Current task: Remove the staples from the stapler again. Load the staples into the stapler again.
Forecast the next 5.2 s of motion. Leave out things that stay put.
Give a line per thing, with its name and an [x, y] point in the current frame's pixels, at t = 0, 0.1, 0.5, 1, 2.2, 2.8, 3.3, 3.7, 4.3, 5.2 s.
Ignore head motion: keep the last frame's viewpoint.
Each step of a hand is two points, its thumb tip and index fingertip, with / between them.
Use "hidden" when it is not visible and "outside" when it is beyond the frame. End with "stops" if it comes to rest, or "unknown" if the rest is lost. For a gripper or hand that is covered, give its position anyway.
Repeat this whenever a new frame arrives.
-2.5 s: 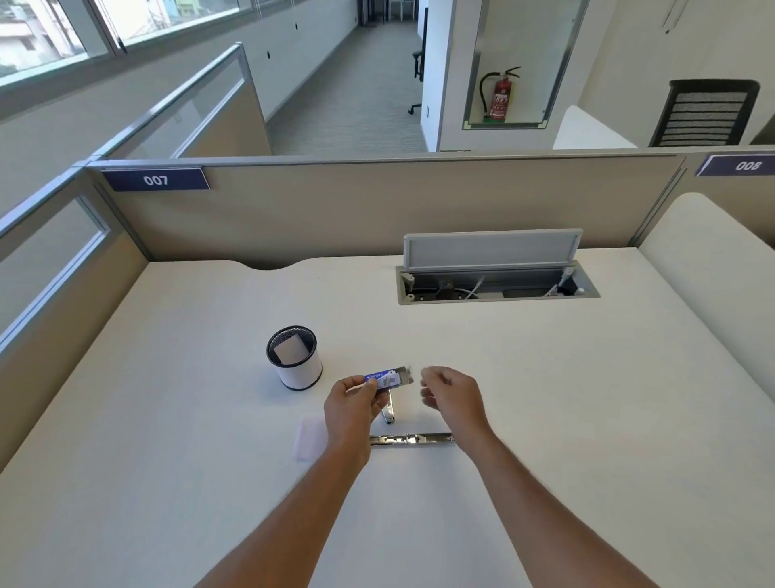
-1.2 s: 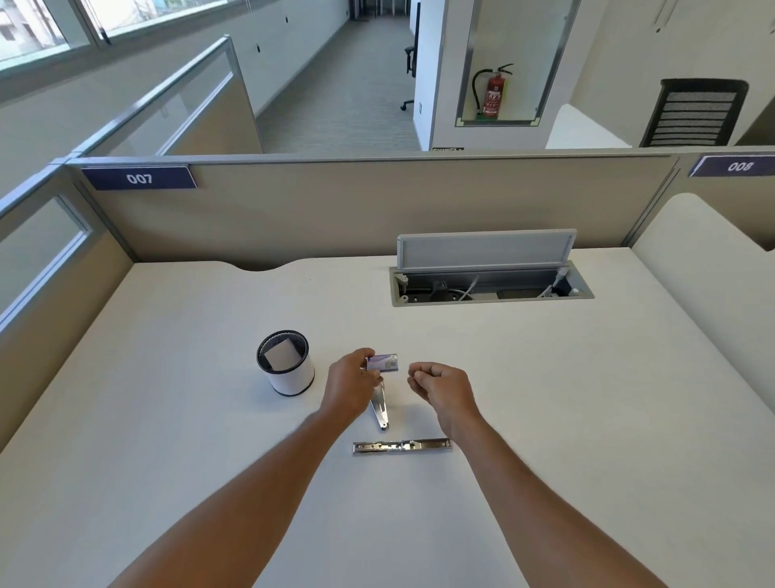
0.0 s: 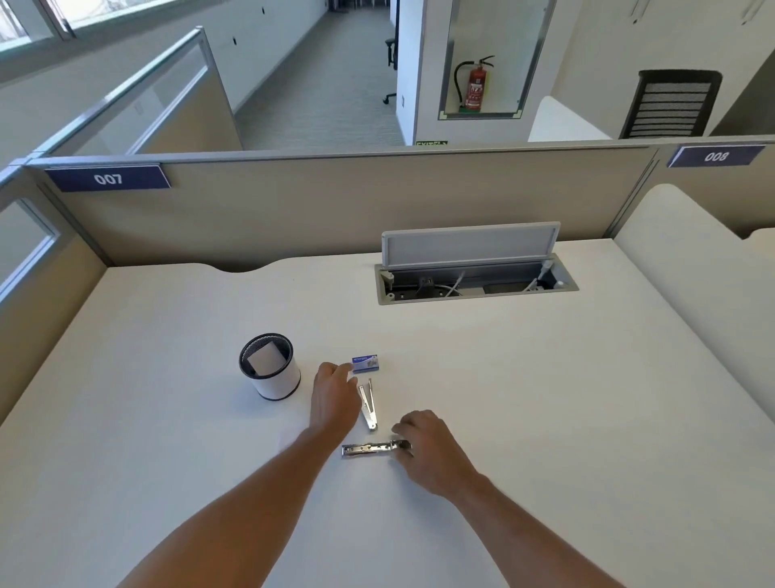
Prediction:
metal stapler with tan top: [381, 449] [377, 449] [376, 441] [377, 461] [377, 464] [375, 459] [375, 459] [381, 460] stops
small strip of staples: [431, 414] [434, 417] [434, 417] [434, 417] [434, 417] [434, 417] [428, 417] [382, 404] [376, 415] hidden
left hand: [348, 379]/[349, 367] [345, 389]/[348, 378] [326, 428]/[328, 416] [367, 428]/[383, 422] [372, 433]/[386, 423] [364, 429]/[375, 425] [365, 431]/[376, 428] [369, 430]/[381, 425] [371, 428]/[385, 421] [372, 432]/[385, 429]
right hand: [397, 446]/[395, 437] [394, 450]/[392, 448] [391, 448]/[392, 449] [384, 432]/[379, 428] [388, 436]/[369, 435] [450, 419]/[444, 417] [434, 423]/[429, 428] [392, 408]/[382, 401] [386, 413]/[381, 418] [407, 424]/[380, 428]

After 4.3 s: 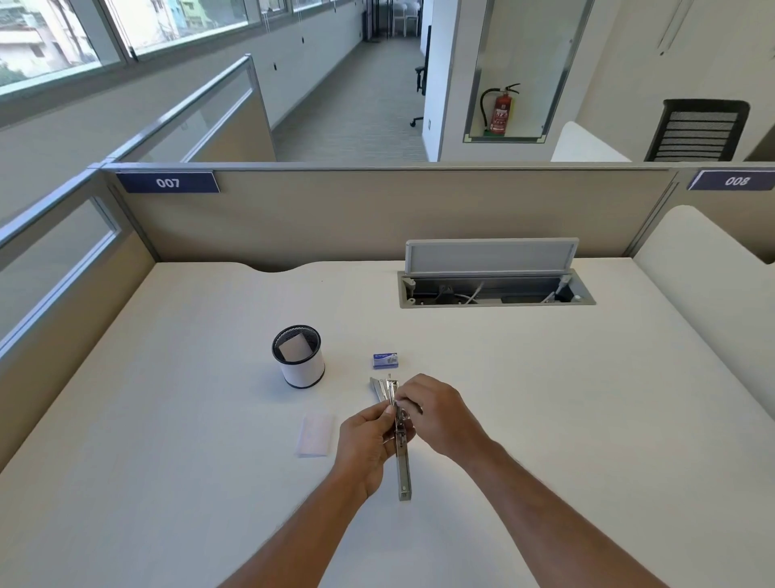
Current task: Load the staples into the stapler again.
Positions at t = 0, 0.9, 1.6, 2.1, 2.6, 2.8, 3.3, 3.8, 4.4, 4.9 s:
metal stapler with tan top: [401, 440] [400, 441] [402, 445] [404, 445] [401, 440] [398, 422] [402, 415] stops
left hand: [391, 413]/[404, 408] [391, 417]/[403, 416] [393, 422]/[407, 417] [395, 419]/[410, 417] [391, 415]/[404, 415] [390, 420]/[403, 416] [395, 427]/[410, 411] [391, 395]/[403, 404] [403, 383]/[415, 393] [403, 382]/[415, 387]
right hand: [405, 399]/[400, 403] [424, 411]/[399, 413] [400, 417]/[399, 415] [409, 407]/[399, 407] [424, 446]/[405, 419] [411, 439]/[403, 428] [404, 401]/[403, 400] [401, 391]/[389, 396] [396, 383]/[381, 393] [398, 382]/[382, 391]

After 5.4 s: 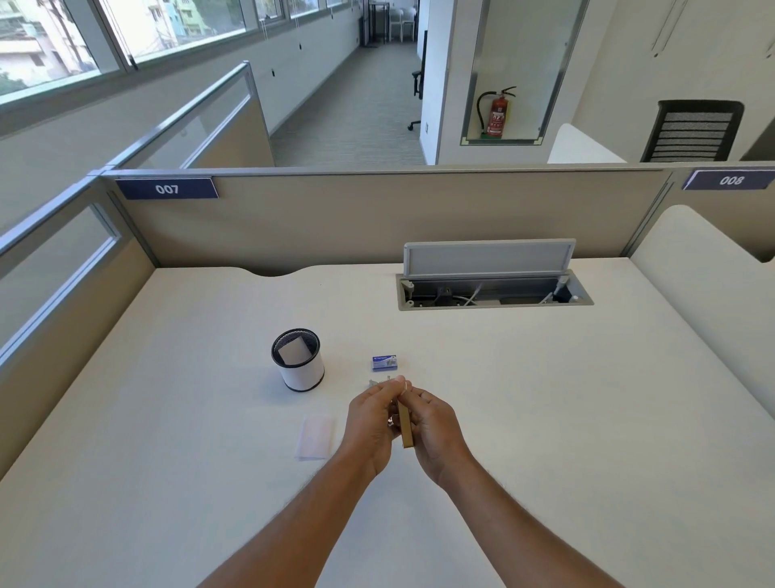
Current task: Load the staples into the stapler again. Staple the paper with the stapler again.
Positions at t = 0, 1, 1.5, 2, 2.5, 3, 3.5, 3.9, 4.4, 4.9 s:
metal stapler with tan top: [406, 418] [406, 417] [406, 418] [412, 415] [418, 423] [419, 426] [416, 428] [410, 435] [400, 433] [404, 424]
small folded pale pink paper: [316, 439] [316, 439] [316, 439] [316, 439] [316, 431] [316, 429] [325, 410] [359, 381] [379, 379] [384, 377]
left hand: [402, 381]/[414, 386] [403, 380]/[414, 385] [402, 381]/[414, 386] [384, 382]/[383, 388] [319, 440]/[304, 439] [322, 440]/[297, 434] [328, 426]/[331, 425] [351, 399]/[354, 386] [364, 391]/[354, 366] [374, 388]/[374, 374]
right hand: [400, 383]/[383, 389] [400, 382]/[383, 394] [399, 384]/[382, 394] [407, 386]/[399, 393] [413, 397]/[411, 403] [412, 400]/[410, 406] [410, 401]/[408, 407] [403, 409]/[397, 414] [392, 411]/[384, 412] [396, 401]/[388, 403]

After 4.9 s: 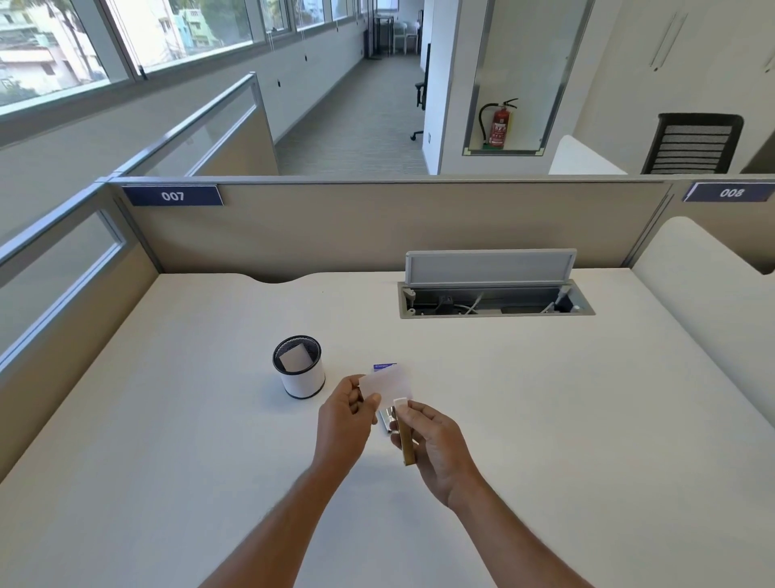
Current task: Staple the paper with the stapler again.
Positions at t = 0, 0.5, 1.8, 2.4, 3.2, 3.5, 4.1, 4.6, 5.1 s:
metal stapler with tan top: [404, 433] [405, 430] [407, 431] [424, 411] [409, 402] [409, 417] stops
small folded pale pink paper: [385, 384] [398, 394] [401, 393] [386, 389] [356, 391] [366, 397] [416, 399] [410, 405] [405, 398]
left hand: [375, 396]/[375, 382] [385, 403]/[379, 378] [399, 389]/[407, 398] [376, 397]/[385, 397] [355, 397]/[359, 395] [366, 406]/[369, 406] [386, 393]/[398, 401] [387, 405]/[399, 416] [386, 401]/[397, 410]
right hand: [397, 409]/[389, 411] [398, 404]/[388, 399] [399, 396]/[388, 396] [424, 388]/[418, 397] [406, 403]/[412, 412] [418, 409]/[414, 382] [434, 396]/[424, 397] [430, 390]/[421, 410] [411, 393]/[408, 397]

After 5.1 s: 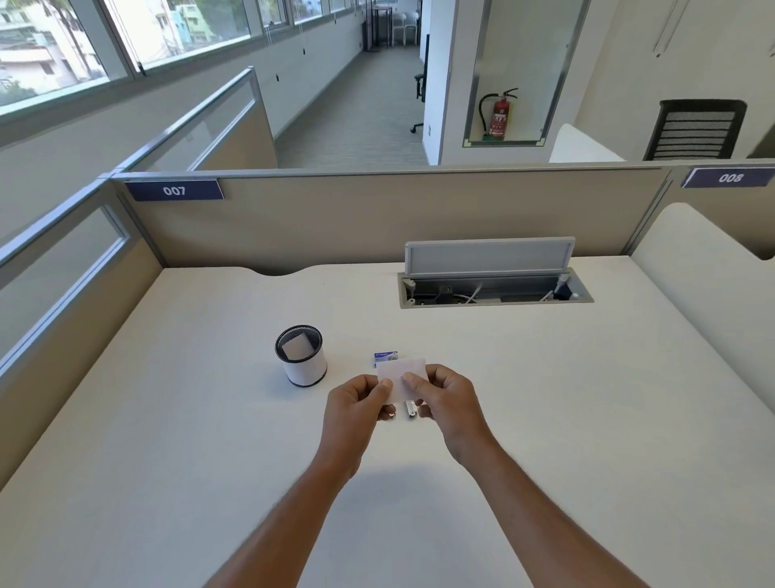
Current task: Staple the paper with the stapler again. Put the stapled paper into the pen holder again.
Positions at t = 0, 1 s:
small folded pale pink paper: [402, 379] [303, 340]
left hand: [385, 384]/[395, 393] [275, 337]/[283, 342]
right hand: [409, 377]/[406, 381] [425, 433]/[433, 428]

